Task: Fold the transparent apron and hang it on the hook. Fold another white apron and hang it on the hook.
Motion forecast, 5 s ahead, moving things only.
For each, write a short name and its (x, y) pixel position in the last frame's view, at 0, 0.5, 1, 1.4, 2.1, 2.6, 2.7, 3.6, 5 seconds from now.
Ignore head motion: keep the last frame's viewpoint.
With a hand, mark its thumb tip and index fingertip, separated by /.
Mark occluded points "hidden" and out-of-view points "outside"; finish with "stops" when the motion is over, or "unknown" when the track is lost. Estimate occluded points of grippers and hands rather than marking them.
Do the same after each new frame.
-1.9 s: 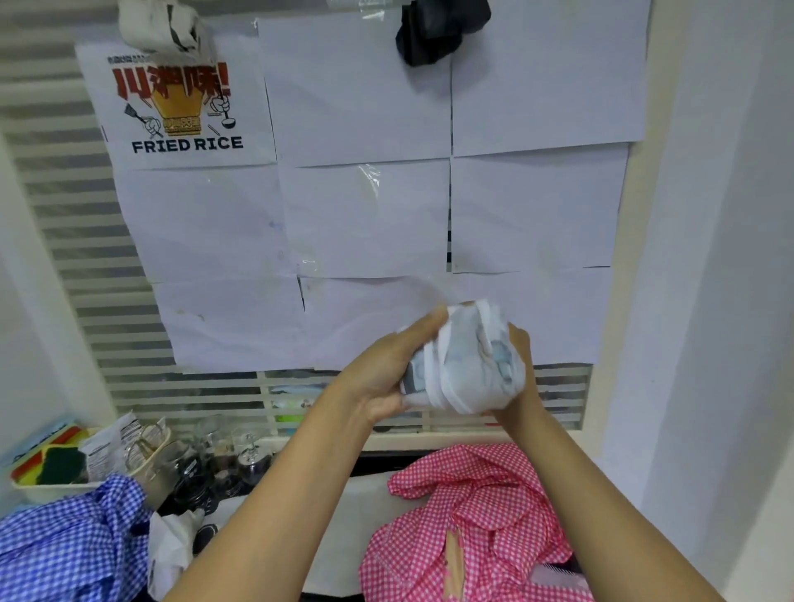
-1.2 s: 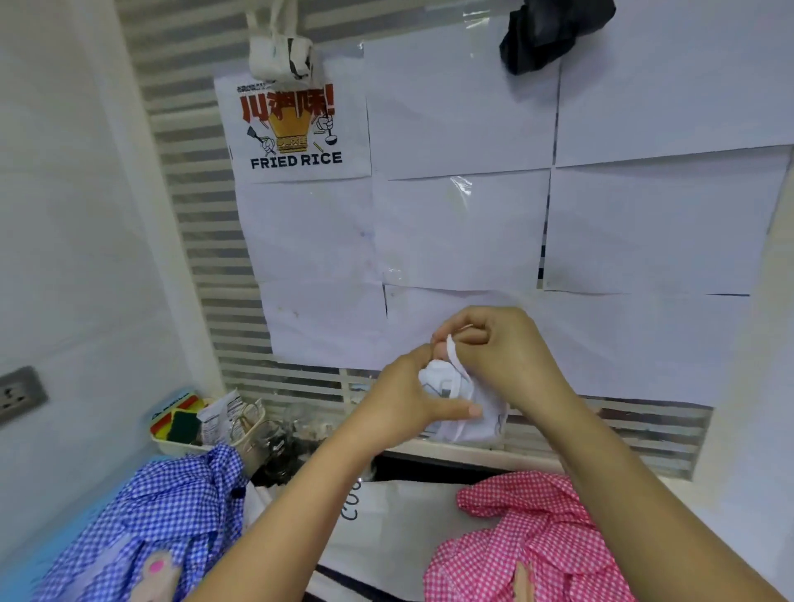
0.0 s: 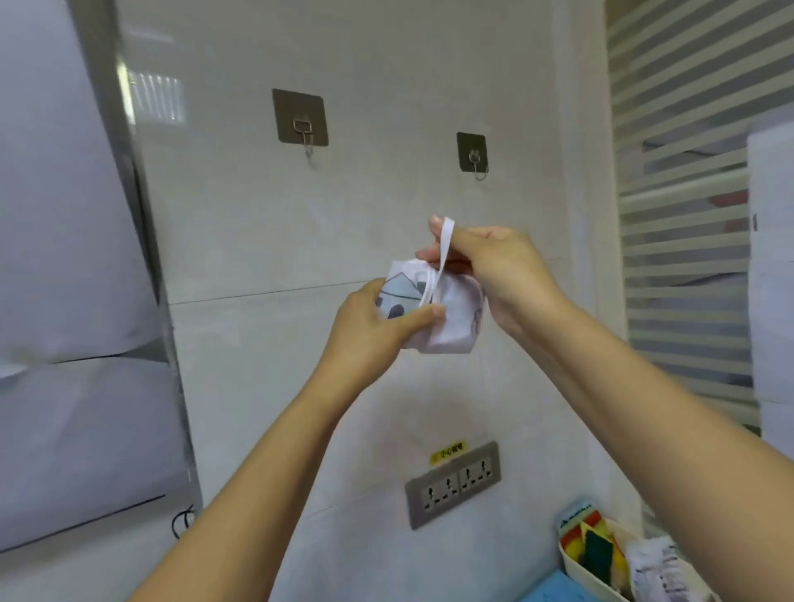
rolled translucent white apron with blue print: (433, 308) (346, 189) (327, 195) (321, 196) (314, 220) (318, 221) (318, 221) hidden hidden
left hand: (440, 308)/(425, 293) (348, 183)/(340, 187) (325, 183)/(320, 194) (317, 182)/(312, 199) (319, 216)/(316, 221) (404, 370)/(398, 373) (441, 410)/(430, 418) outside unknown
right hand: (434, 224)/(426, 251) (341, 123)/(338, 146) (305, 126)/(315, 136) (327, 134)/(326, 140) (325, 164)/(310, 136) (417, 306)/(410, 294) (447, 354)/(444, 351) unknown

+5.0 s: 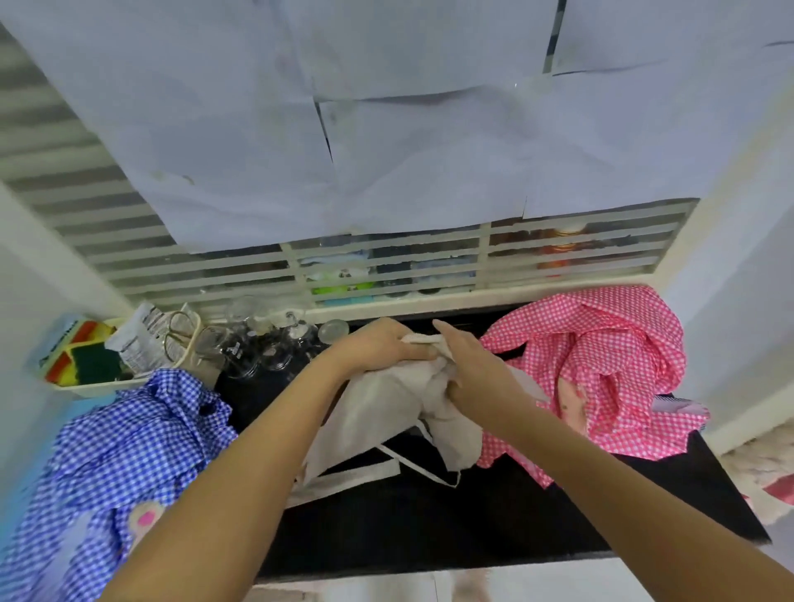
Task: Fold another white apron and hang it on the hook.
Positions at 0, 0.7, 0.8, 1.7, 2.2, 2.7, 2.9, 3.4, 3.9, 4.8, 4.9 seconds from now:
off-white COOKING apron with utensil print: (399, 400) (529, 436) (525, 428) (520, 415) (453, 500) outside outside (399, 547) (450, 447) (460, 443) (460, 449)
left hand: (437, 351)/(412, 366) (392, 536)/(369, 518) (431, 558)/(407, 519) (468, 408)/(472, 389) (290, 267)/(296, 270) (225, 396)/(244, 350) outside/(138, 545) (295, 387)/(270, 387) (354, 365)/(346, 361) (361, 300)/(376, 316) (374, 332)/(380, 340)
right hand: (439, 381)/(432, 330) (616, 341)/(601, 335) (611, 352)/(592, 346) (472, 390)/(476, 373) (545, 266)/(545, 236) (659, 207)/(667, 244) (674, 543)/(596, 537) (582, 329)/(595, 355) (543, 284)/(547, 290) (522, 293)/(518, 296) (511, 313)/(506, 311)

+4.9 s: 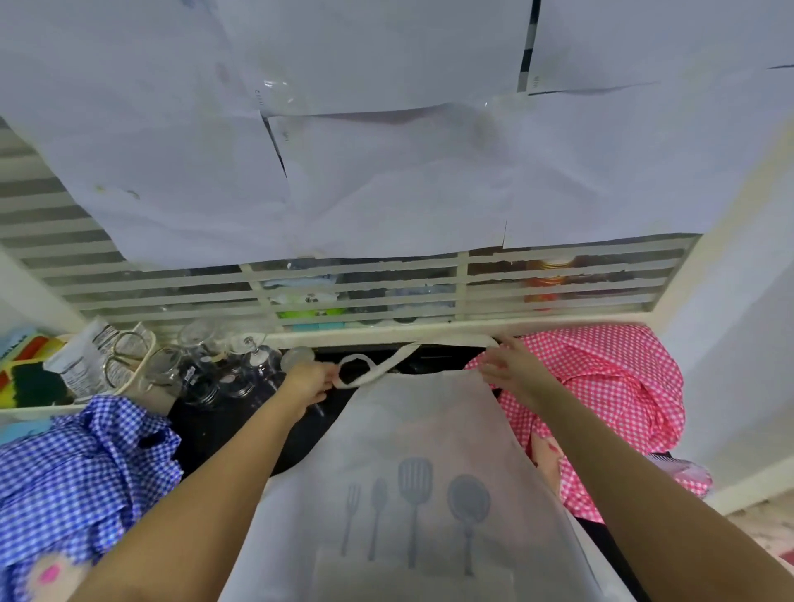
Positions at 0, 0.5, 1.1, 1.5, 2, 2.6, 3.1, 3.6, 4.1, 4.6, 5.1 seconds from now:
off-white COOKING apron with utensil print: (419, 509) (397, 544) (408, 566) (400, 563) (387, 540) (414, 532) (382, 539) (376, 557) (376, 560) outside outside
left hand: (335, 367)/(342, 375) (241, 538)/(249, 553) (255, 570)/(262, 575) (193, 529)/(163, 530) (397, 586)/(375, 502) (412, 588)/(372, 485) (374, 534)/(333, 452) (376, 600)/(368, 561) outside/(369, 562) outside outside
right hand: (486, 353)/(482, 349) (417, 550)/(421, 467) (443, 537)/(431, 451) (442, 531)/(428, 448) (433, 514)/(416, 477) (671, 568)/(660, 540) outside outside outside outside outside

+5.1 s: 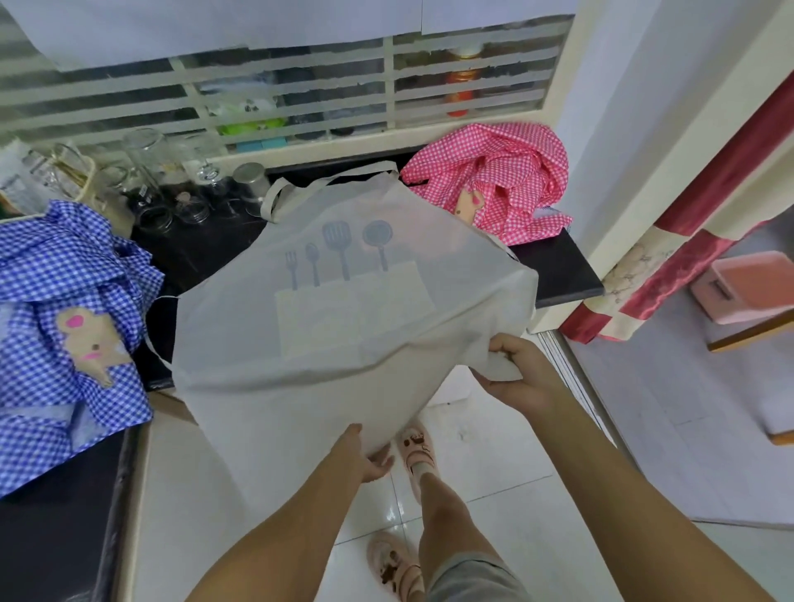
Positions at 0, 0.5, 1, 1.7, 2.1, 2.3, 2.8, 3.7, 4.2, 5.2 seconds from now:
off-white COOKING apron with utensil print: (354, 335) (340, 316) (346, 291) (352, 237) (350, 229) (353, 238) (353, 268) (361, 284) (345, 280) (352, 276)
left hand: (371, 421)/(377, 442) (238, 375)/(243, 378) (195, 260)/(208, 285) (231, 187)/(239, 208) (344, 275)/(320, 246) (307, 337)/(305, 283) (251, 372)/(262, 365) (268, 298)/(232, 257) (267, 312)/(223, 277) (293, 241)/(290, 227)
right hand: (480, 351)/(478, 330) (492, 322)/(502, 330) (562, 226)/(557, 232) (464, 133)/(447, 146) (377, 228)/(380, 215) (397, 306)/(373, 289) (447, 314)/(413, 311) (359, 221)/(345, 221) (305, 222)/(305, 220) (380, 224)/(380, 218)

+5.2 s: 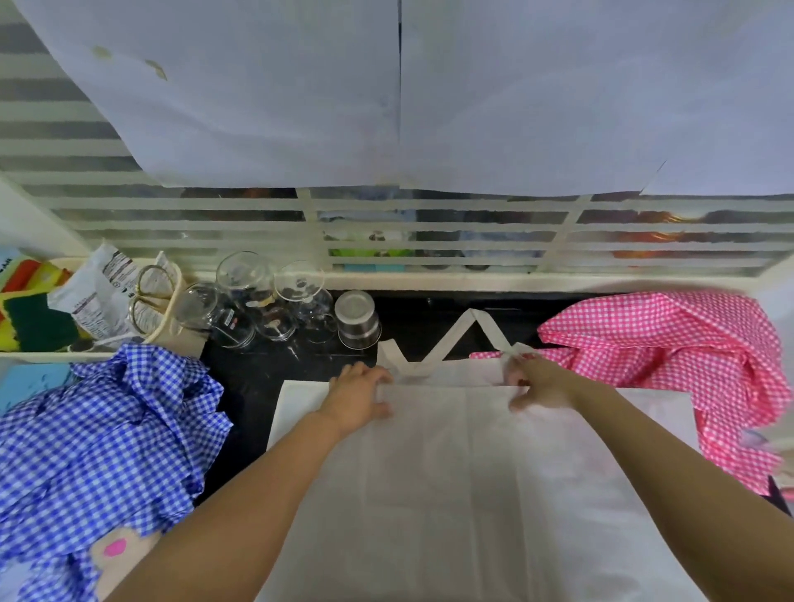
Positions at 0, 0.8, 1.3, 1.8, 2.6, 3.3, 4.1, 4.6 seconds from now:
off-white COOKING apron with utensil print: (465, 496) (460, 467) (462, 463) (471, 465) (478, 476) (479, 516) outside (472, 525)
left hand: (393, 406)/(389, 376) (376, 366)/(385, 355) (382, 352)/(387, 335) (416, 401)/(409, 394) (326, 485)/(304, 444) outside/(369, 545) outside/(234, 585) (287, 474)/(293, 459)
right hand: (509, 408)/(507, 394) (486, 354)/(494, 354) (491, 352)/(496, 357) (491, 345)/(496, 348) (600, 487)/(604, 455) outside/(539, 557) outside (646, 455)/(637, 418)

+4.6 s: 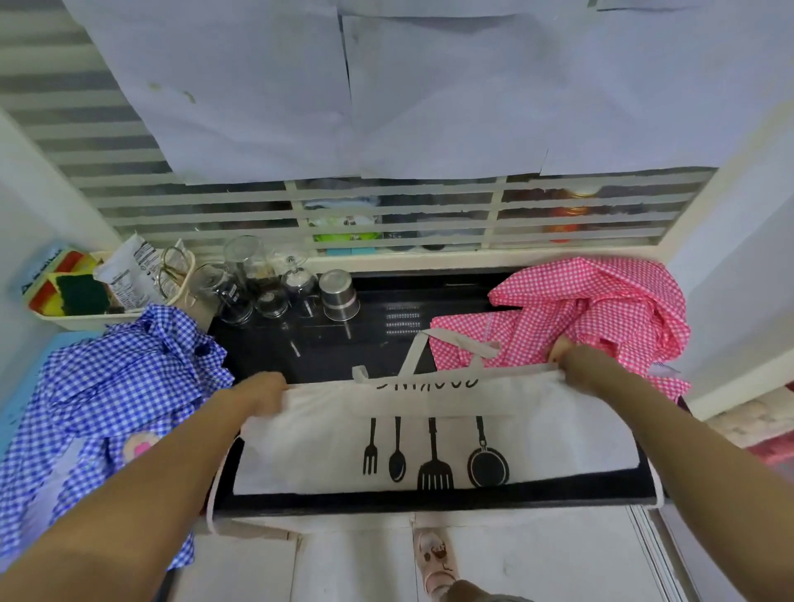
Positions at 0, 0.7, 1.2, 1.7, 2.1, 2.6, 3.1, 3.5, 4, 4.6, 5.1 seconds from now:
off-white COOKING apron with utensil print: (428, 434) (431, 431) (430, 427) (427, 425) (426, 423) (425, 418) (419, 429) (419, 421) (424, 418) (466, 392) (416, 417)
left hand: (278, 404)/(283, 398) (326, 411)/(326, 397) (328, 411)/(325, 395) (319, 382)/(313, 384) (303, 387)/(308, 376) (380, 435)/(372, 416) (388, 439)/(366, 419) (405, 439)/(372, 422) (434, 446)/(415, 413) (470, 402)/(468, 390) (349, 408)/(352, 412)
right hand: (566, 374)/(562, 351) (400, 362)/(405, 363) (434, 370)/(445, 365) (486, 377)/(497, 373) (489, 369)/(499, 373) (410, 460)/(406, 432) (597, 445)/(627, 433) (556, 416)/(550, 431) (567, 400)/(567, 398) (551, 353)/(537, 333) (400, 468)/(379, 417)

